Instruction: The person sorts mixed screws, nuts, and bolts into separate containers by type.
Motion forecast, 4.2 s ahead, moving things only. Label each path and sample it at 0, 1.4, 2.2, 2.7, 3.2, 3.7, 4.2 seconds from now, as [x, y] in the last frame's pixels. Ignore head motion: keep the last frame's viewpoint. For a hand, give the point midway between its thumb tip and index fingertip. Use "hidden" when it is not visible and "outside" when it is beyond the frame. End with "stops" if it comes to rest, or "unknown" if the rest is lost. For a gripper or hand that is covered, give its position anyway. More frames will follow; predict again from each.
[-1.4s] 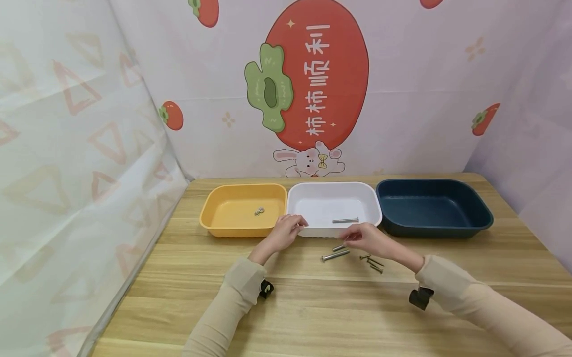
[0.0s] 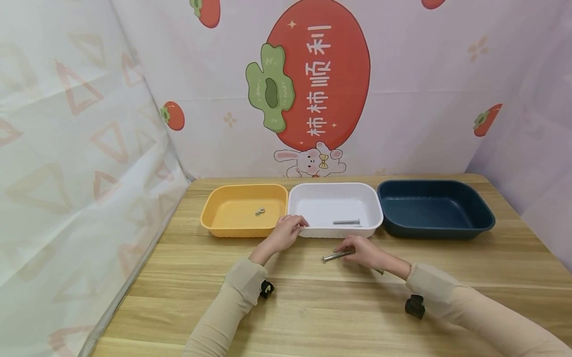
long silver bolt: [336, 256] [337, 261] [338, 259] [339, 254] [341, 248] [343, 232] [343, 219]
right hand: [339, 257] [339, 262] [340, 260] [344, 256] [345, 250] [348, 233] [348, 221]

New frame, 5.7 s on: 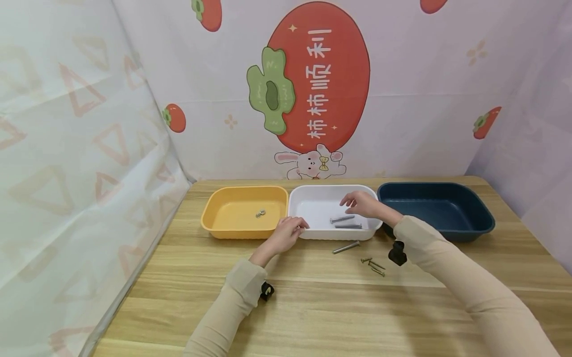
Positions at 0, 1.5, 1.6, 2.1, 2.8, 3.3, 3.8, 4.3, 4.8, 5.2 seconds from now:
right hand: [345, 210] [341, 229] [341, 232] [344, 242] [348, 251] [348, 251] [349, 251] [350, 258] stops

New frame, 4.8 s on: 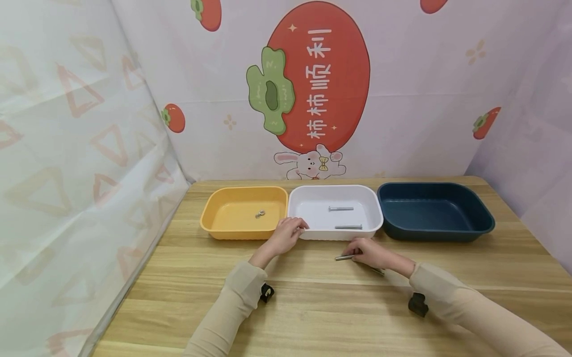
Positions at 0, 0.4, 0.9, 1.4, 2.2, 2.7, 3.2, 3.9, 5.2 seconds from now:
long silver bolt: [347, 257] [346, 257] [346, 253] [345, 246] [345, 226] [342, 217] [341, 212] [338, 217] [334, 212]
left hand: [306, 231] [306, 231] [306, 231] [306, 231] [307, 231] [307, 231] [307, 231] [307, 231] [329, 235]
right hand: [349, 258] [348, 258] [348, 256] [350, 248] [347, 227] [344, 219] [343, 214] [343, 211] [380, 219]

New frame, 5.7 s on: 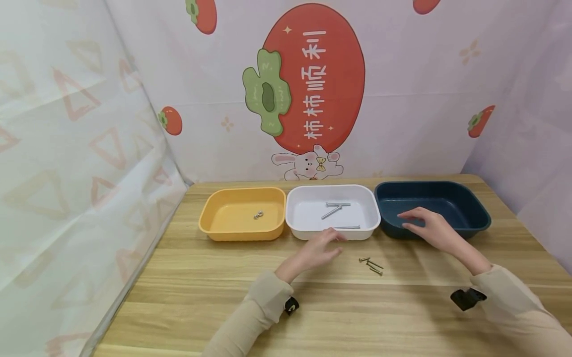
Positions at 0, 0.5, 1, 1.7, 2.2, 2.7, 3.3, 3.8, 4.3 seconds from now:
brass-colored screw: [364, 259] [364, 259] [364, 259] [364, 259] [364, 259] [364, 258] [365, 259] [373, 256] [386, 250]
left hand: [346, 247] [356, 252] [363, 256] [362, 259] [363, 261] [365, 262] [365, 259] [373, 257] [383, 252]
right hand: [403, 222] [424, 225] [436, 226] [444, 230] stops

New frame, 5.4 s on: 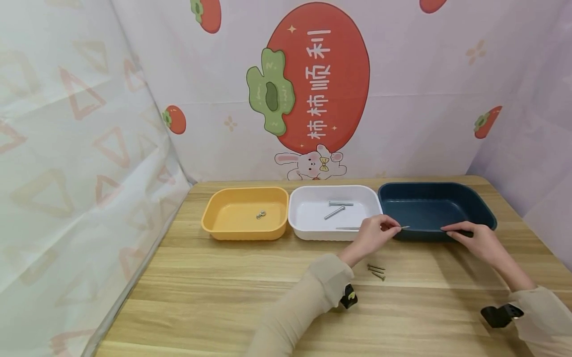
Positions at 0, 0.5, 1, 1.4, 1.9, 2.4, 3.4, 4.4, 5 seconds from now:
brass-colored screw: [405, 227] [405, 222] [408, 222] [405, 214] [402, 205] stops
left hand: [403, 230] [404, 223] [405, 222] [404, 220] [403, 228] [395, 236] [382, 261] [376, 266] [378, 267]

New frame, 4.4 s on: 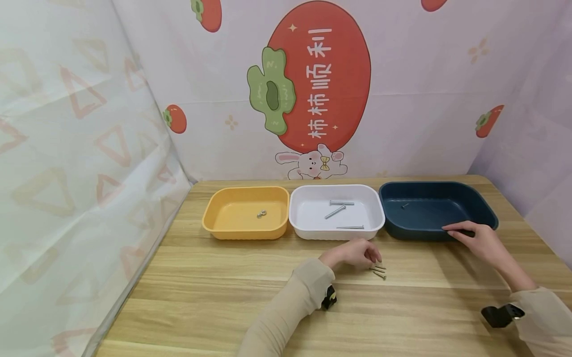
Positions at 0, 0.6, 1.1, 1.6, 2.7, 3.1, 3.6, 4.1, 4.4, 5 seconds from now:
brass-colored screw: [378, 267] [378, 266] [380, 266] [381, 266] [382, 261] [385, 257] [392, 253] [399, 248] [405, 238] [403, 227]
left hand: [377, 266] [379, 266] [381, 266] [379, 266] [382, 263] [384, 258] [391, 254] [399, 247] [403, 238] [401, 226]

